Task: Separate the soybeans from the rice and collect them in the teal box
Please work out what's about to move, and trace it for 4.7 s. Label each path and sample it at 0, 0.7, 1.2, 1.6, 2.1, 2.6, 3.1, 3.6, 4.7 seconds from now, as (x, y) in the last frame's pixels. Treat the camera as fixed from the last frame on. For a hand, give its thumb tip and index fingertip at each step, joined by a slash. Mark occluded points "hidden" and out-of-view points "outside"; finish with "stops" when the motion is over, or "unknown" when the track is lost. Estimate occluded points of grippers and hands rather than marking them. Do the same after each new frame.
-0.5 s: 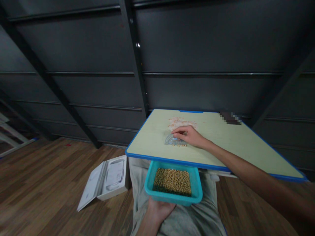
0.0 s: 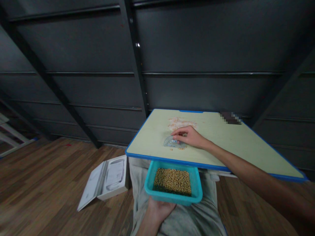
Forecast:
clear plastic protractor: (174, 142) (174, 151) (174, 152) (176, 140) (178, 131) (181, 129) (180, 131) (180, 134) (183, 145)
left hand: (166, 181)/(168, 176) (162, 177)/(169, 173) (162, 176)/(169, 172) (164, 178)/(167, 177) (164, 178)/(168, 175) (165, 180)/(167, 177) (163, 178)/(167, 176) (164, 178)/(168, 176) (167, 182)/(169, 177)
right hand: (173, 139)/(171, 137) (172, 148)/(169, 144) (172, 150)/(169, 145) (175, 136)/(171, 134) (179, 127)/(176, 126) (181, 125)/(178, 124) (180, 127)/(177, 126) (178, 129)/(175, 129) (180, 143)/(179, 140)

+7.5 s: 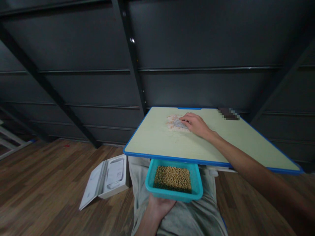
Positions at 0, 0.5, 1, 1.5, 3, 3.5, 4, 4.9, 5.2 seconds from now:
teal plastic box: (174, 180) (174, 180) (174, 180) (174, 180) (174, 179) (174, 179) (174, 179) (168, 177) (168, 177)
clear plastic protractor: (180, 124) (180, 125) (184, 121) (182, 123) (177, 128) (176, 130) (173, 136) (171, 147) (167, 143)
left hand: (166, 176)/(170, 169) (165, 177)/(169, 168) (165, 177)/(168, 168) (165, 177)/(167, 171) (167, 178)/(169, 171) (165, 176)/(169, 170) (165, 176)/(169, 171) (160, 174)/(162, 166) (159, 174)/(163, 165)
right hand: (182, 121)/(178, 122) (181, 122)/(177, 121) (186, 116)/(183, 116) (183, 119)/(180, 119) (178, 125)/(174, 125) (176, 126)/(173, 126) (172, 133)/(169, 132) (169, 144)/(167, 142) (166, 139)/(164, 138)

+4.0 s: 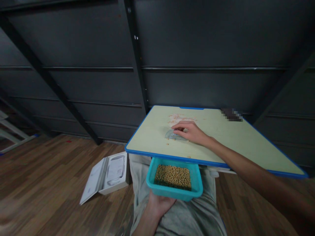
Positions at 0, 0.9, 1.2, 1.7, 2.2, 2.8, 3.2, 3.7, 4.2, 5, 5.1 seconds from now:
teal plastic box: (174, 178) (169, 176) (168, 176) (163, 174) (175, 178) (178, 179) (177, 180) (176, 179) stops
clear plastic protractor: (175, 135) (172, 146) (169, 142) (158, 144) (187, 132) (185, 135) (175, 126) (151, 145) (178, 127) (185, 120) (187, 118)
left hand: (166, 174)/(170, 169) (161, 173)/(163, 165) (159, 172)/(163, 163) (154, 176)/(156, 165) (165, 173)/(170, 164) (169, 174)/(173, 167) (169, 176)/(172, 165) (168, 178)/(168, 164) (167, 178)/(170, 166) (168, 178)/(168, 172) (167, 177)/(167, 173)
right hand: (174, 132)/(171, 130) (171, 143)/(169, 140) (168, 138)/(166, 137) (155, 139)/(152, 139) (186, 129)/(184, 128) (185, 131)/(181, 131) (175, 121)/(171, 120) (150, 140)/(145, 141) (179, 122)/(174, 122) (187, 116)/(183, 114) (189, 115)/(185, 111)

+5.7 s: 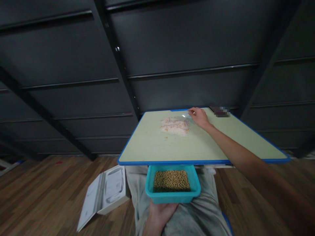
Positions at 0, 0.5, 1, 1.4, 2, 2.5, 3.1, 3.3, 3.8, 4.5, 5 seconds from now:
clear plastic protractor: (188, 117) (192, 118) (193, 118) (185, 119) (183, 120) (180, 121) (178, 120) (183, 119) (182, 121) (177, 122) (178, 122)
right hand: (190, 113)/(188, 111) (195, 113)/(192, 112) (195, 113)/(193, 113) (186, 116)/(185, 116) (184, 116)/(182, 116) (181, 116)/(178, 116) (180, 115)/(177, 114) (184, 115)/(182, 114) (183, 116)/(182, 115) (178, 118)/(176, 118) (178, 116)/(175, 115)

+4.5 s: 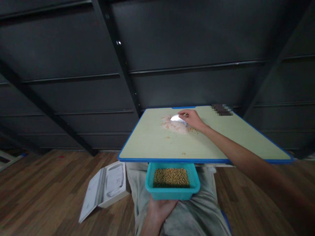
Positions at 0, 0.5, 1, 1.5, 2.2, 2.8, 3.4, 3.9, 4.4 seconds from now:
clear plastic protractor: (179, 120) (179, 120) (174, 124) (172, 127) (170, 129) (170, 132) (169, 137) (172, 148) (172, 153)
right hand: (180, 116)/(177, 116) (179, 114)/(176, 112) (174, 121)/(169, 121) (172, 123)/(167, 124) (170, 126)/(165, 125) (167, 129)/(164, 128) (167, 133)/(164, 132) (168, 146)/(166, 143) (169, 151)/(167, 148)

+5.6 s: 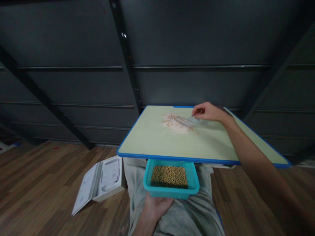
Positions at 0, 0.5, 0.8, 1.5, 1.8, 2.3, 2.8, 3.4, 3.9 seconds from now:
clear plastic protractor: (194, 120) (192, 124) (189, 126) (190, 127) (190, 127) (190, 128) (191, 128) (192, 128) (193, 129)
right hand: (194, 118)/(192, 118) (195, 122)/(192, 122) (193, 124)/(189, 125) (194, 123)/(191, 125) (194, 124)/(191, 125) (195, 124)/(191, 126) (195, 124)/(192, 126) (197, 125)/(193, 126) (197, 125)/(195, 127)

